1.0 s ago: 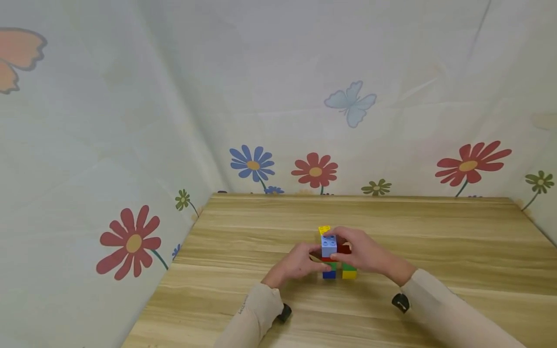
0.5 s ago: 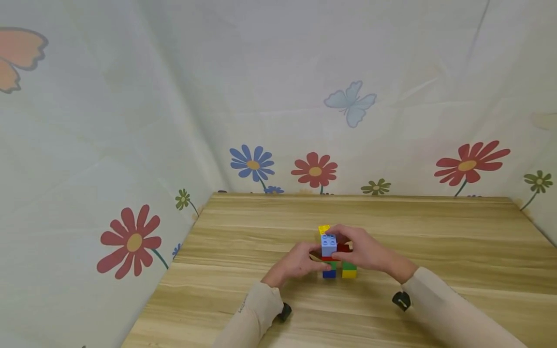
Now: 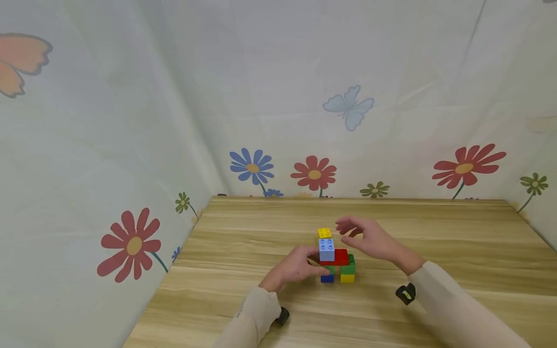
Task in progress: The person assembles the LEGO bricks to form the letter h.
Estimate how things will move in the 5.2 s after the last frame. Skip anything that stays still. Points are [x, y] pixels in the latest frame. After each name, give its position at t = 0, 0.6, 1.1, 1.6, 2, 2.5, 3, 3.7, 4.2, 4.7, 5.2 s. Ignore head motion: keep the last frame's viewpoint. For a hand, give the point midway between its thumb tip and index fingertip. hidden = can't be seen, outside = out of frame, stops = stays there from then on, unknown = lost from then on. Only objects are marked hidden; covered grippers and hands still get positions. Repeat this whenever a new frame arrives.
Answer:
yellow square LEGO brick: [325, 234] [325, 234] [324, 235] [326, 236] [331, 230] [335, 220] [327, 236] [324, 238] stops
right hand: [330, 231] [324, 230] [318, 232] [319, 236] [324, 229] [327, 218] [317, 229] [315, 237] stops

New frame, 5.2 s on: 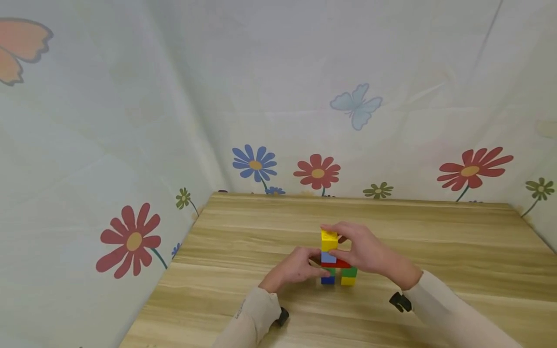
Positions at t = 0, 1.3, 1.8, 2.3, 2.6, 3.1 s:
yellow square LEGO brick: [329, 241] [329, 241] [333, 229] [332, 221] stops
multicolored LEGO brick structure: [337, 267] [337, 267] [341, 261] [341, 254] [340, 251] [339, 249]
left hand: [324, 266] [327, 263] [328, 257] stops
right hand: [318, 240] [325, 238] [344, 256] [344, 258] [343, 255] [343, 252]

